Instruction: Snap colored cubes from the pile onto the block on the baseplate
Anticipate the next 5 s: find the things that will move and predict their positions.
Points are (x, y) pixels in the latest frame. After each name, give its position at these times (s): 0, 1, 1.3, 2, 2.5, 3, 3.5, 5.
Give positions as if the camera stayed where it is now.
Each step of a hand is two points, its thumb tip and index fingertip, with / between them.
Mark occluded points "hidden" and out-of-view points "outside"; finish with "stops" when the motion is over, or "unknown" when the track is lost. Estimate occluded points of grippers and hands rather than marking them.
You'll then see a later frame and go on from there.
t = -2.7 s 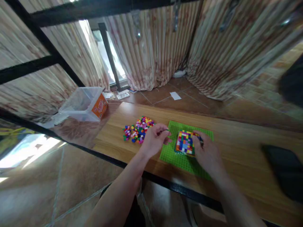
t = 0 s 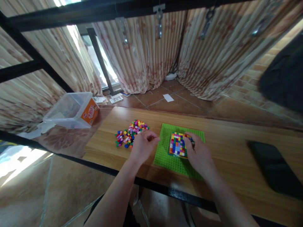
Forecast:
small pinkish cube: (158, 138) (171, 144) (173, 143) (172, 144) (171, 143) hidden hidden hidden
left hand: (159, 138)/(158, 142) (172, 145)/(173, 146) (175, 145)/(173, 144) (174, 144)/(171, 144) (173, 140)/(171, 144) (174, 141)/(172, 144) (173, 142)/(173, 146) (168, 146)/(172, 139)

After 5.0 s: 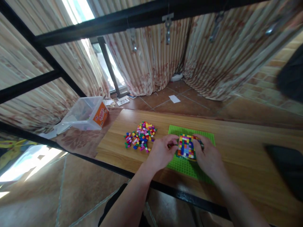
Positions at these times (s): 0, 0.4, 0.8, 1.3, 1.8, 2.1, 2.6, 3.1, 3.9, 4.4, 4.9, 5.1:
left hand: (177, 148)/(181, 141) (179, 150)/(182, 141) (178, 150)/(181, 140) (179, 146)/(179, 140) (180, 146)/(179, 140) (179, 146)/(179, 141) (181, 144)/(181, 145) (180, 145)/(180, 143) (181, 146)/(182, 146) (151, 140)/(156, 139) (147, 141)/(150, 139) (146, 141)/(149, 139)

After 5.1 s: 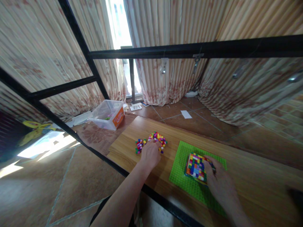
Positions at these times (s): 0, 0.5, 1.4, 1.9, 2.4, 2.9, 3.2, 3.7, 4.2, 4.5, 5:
small yellow cube: hidden (163, 148) (187, 169) (189, 166) (190, 169) (189, 170) hidden hidden hidden hidden hidden
left hand: (157, 151)/(160, 149) (164, 149)/(165, 148) (186, 169)/(190, 173) (188, 167)/(190, 166) (192, 168)/(189, 164) (192, 167)/(189, 166) (194, 166)/(190, 167) (187, 161)/(188, 160) (186, 156)/(190, 156) (190, 160)/(192, 154) (190, 155)/(191, 150)
right hand: (205, 162)/(203, 159) (205, 160)/(202, 157) (206, 160)/(202, 155) (206, 159)/(202, 155) (206, 160)/(202, 155) (205, 160)/(202, 155) (207, 160)/(203, 155) (227, 160)/(214, 163) (214, 159)/(206, 168) (215, 157)/(205, 157) (218, 158)/(208, 153)

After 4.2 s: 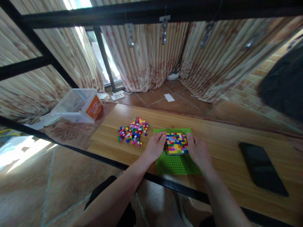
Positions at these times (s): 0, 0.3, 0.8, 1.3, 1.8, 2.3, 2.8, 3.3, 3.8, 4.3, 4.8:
left hand: (165, 134)/(169, 134) (169, 137)/(170, 132) (168, 133)/(170, 129) (175, 140)/(169, 129) (177, 141)/(169, 129) (177, 140)/(171, 128) (129, 125)/(132, 123) (131, 129)/(134, 127) (130, 128)/(134, 128) (134, 127)/(138, 125) (161, 131)/(165, 129)
right hand: (188, 133)/(183, 142) (188, 130)/(182, 132) (191, 130)/(184, 128) (180, 135)/(179, 129) (178, 135)/(177, 129) (179, 134)/(176, 130) (178, 134)/(177, 131) stops

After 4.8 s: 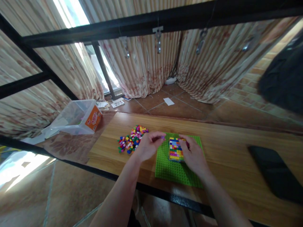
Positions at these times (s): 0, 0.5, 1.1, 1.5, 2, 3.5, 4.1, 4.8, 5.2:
small light purple cube: (163, 137) (167, 138) (170, 139) stops
left hand: (164, 140)/(167, 137) (166, 140)/(171, 132) (169, 140)/(174, 132) (169, 141)/(174, 133) (170, 139)/(175, 136) (171, 138)/(175, 137) (171, 139)/(176, 138) (166, 134)/(172, 131) (167, 138)/(174, 134)

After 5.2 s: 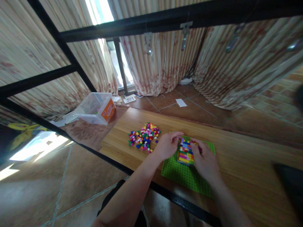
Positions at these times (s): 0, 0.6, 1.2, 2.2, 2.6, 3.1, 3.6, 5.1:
left hand: (178, 138)/(185, 135) (142, 142)/(148, 143) (144, 142)/(148, 141) (153, 141)/(154, 139) (154, 141)/(154, 139) (163, 132)/(163, 132) (163, 128)/(162, 132) (150, 134)/(151, 139)

